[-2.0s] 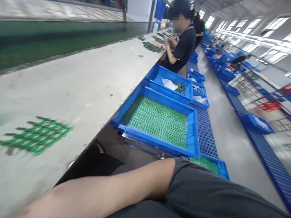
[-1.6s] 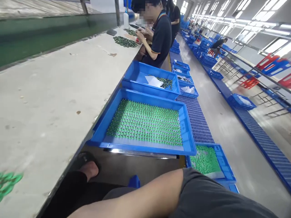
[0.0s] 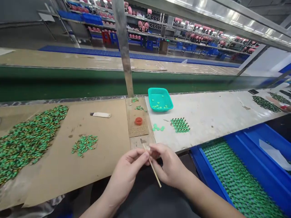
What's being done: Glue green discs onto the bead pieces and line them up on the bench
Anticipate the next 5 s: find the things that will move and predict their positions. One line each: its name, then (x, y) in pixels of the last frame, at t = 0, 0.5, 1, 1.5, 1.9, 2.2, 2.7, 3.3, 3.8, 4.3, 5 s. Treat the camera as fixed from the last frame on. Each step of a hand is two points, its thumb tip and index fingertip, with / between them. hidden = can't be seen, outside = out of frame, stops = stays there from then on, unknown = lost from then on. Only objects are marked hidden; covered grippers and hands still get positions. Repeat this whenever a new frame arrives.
thin wooden glue applicator: (151, 165) (181, 148) (181, 132) (163, 115) (154, 108) (152, 114) (152, 114) (163, 136) (161, 139) (161, 140) (157, 113)
left hand: (152, 152)/(151, 161) (154, 132)/(153, 135) (144, 143)/(143, 145) (143, 148)/(146, 142) (142, 150)/(145, 144) (142, 154)/(145, 151) (142, 153)/(145, 150) (143, 153)/(147, 145) (144, 155)/(148, 154) (145, 158)/(148, 154) (145, 152)/(148, 144)
right hand: (151, 161)/(145, 150) (173, 139)/(165, 142) (175, 128)/(166, 134) (152, 115)/(158, 120) (142, 112)/(147, 117) (139, 117)/(143, 123) (139, 117)/(144, 123) (149, 136)/(149, 140) (146, 141)/(147, 144) (146, 140)/(147, 143) (143, 117)/(147, 123)

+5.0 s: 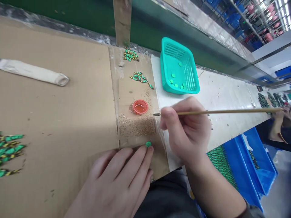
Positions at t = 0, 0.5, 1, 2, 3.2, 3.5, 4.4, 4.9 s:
thin wooden glue applicator: (214, 112) (177, 99) (193, 104) (197, 158) (183, 134) (189, 143) (196, 140) (193, 142)
left hand: (148, 170)/(152, 151) (148, 171)/(150, 154) (148, 172)/(151, 154) (145, 175)/(150, 160) (147, 170)/(150, 156) (146, 169)/(150, 159) (146, 171)/(149, 157) (150, 183)/(154, 166)
right hand: (162, 109)/(167, 123) (141, 99)/(152, 114) (150, 102)/(157, 119) (157, 148)/(163, 162) (151, 143)/(155, 151) (158, 148)/(154, 151) (156, 143)/(161, 149) (157, 145)/(158, 150)

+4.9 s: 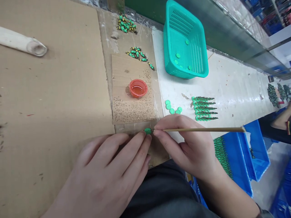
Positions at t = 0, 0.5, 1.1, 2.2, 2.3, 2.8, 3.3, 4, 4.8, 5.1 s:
thin wooden glue applicator: (198, 130) (213, 137) (212, 139) (205, 154) (205, 151) (209, 163) (201, 158) (216, 194) (202, 185) (195, 148)
green and gold bead piece: hidden hidden hidden hidden hidden hidden hidden hidden (152, 169) (152, 137)
left hand: (148, 169)/(153, 153) (144, 157)/(147, 143) (148, 152)/(151, 142) unknown
right hand: (156, 132)/(157, 137) (164, 137)/(164, 135) (184, 134)/(186, 139) (193, 152)/(176, 141) (188, 147)/(174, 138) (197, 156)/(173, 148) (183, 147)/(171, 140) (187, 186)/(168, 172) (183, 164)/(174, 161) (196, 136)/(187, 127)

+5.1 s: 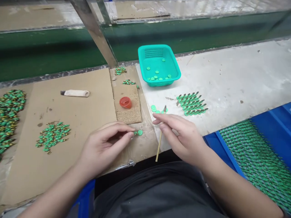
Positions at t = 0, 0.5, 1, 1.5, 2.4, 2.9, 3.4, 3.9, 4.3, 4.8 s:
thin wooden glue applicator: (161, 134) (165, 111) (144, 118) (145, 116) (145, 112) (157, 102) (169, 122) (164, 116) (169, 113) (174, 115)
green and gold bead piece: (135, 133) (135, 136) (130, 139) (130, 143) (129, 138) (131, 137) (134, 142) (137, 132) (138, 131) (139, 132)
left hand: (132, 132)/(133, 134) (130, 136)/(133, 138) (124, 139)/(127, 141) (124, 141)/(127, 145) (125, 137)/(127, 140) (127, 137)/(128, 140) (126, 140)/(130, 144) (132, 132)/(134, 133) stops
right hand: (162, 125)/(150, 119) (160, 116)/(154, 113) (144, 121)/(140, 120) (144, 119)/(139, 120) (143, 114)/(140, 116) (147, 102)/(153, 105) (167, 100)/(168, 107) (158, 125)/(157, 128) (163, 127)/(160, 131) (167, 126)/(167, 133)

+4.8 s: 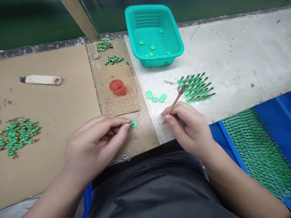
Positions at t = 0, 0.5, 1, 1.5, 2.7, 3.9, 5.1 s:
thin wooden glue applicator: (175, 102) (181, 107) (157, 95) (158, 93) (166, 96) (180, 105) (219, 146)
green disc: (134, 124) (136, 123) (137, 123) (137, 123) (137, 123) (137, 125) (178, 115)
green and gold bead piece: (131, 124) (134, 124) (136, 123) (136, 124) (136, 123) (134, 126) (181, 113)
left hand: (125, 125)/(128, 126) (131, 126)/(134, 126) (133, 124)/(135, 123) (133, 124)/(134, 122) (132, 124)/(133, 124) (129, 126)/(132, 125) (183, 118)/(178, 119)
right hand: (166, 116)/(166, 125) (167, 121)/(168, 129) (134, 119)/(143, 127) (135, 116)/(144, 124) (138, 117)/(146, 128) (150, 116)/(158, 123) (201, 150)/(199, 159)

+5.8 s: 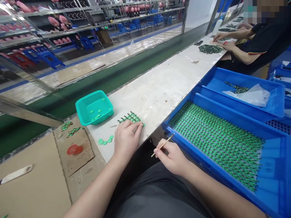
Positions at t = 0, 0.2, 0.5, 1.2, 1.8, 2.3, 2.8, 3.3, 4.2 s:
thin wooden glue applicator: (163, 145) (159, 147) (124, 172) (121, 172) (128, 166) (136, 161) (127, 153) (105, 136) (104, 155)
green disc: hidden hidden hidden (92, 153) (100, 153) (106, 152) (107, 155) (107, 155) hidden
left hand: (139, 123)/(141, 124) (140, 138)/(142, 137) (119, 165)/(131, 168) outside/(70, 212) (99, 155)/(106, 150) (103, 153)/(107, 154) (101, 155)/(104, 157) outside/(67, 213) outside
right hand: (154, 150)/(157, 157) (151, 154)/(152, 160) (128, 177)/(130, 181) (105, 173)/(113, 173) (112, 172)/(123, 172) (123, 164)/(128, 167) (109, 155)/(109, 156) (104, 138)/(104, 143) (98, 166)/(100, 166)

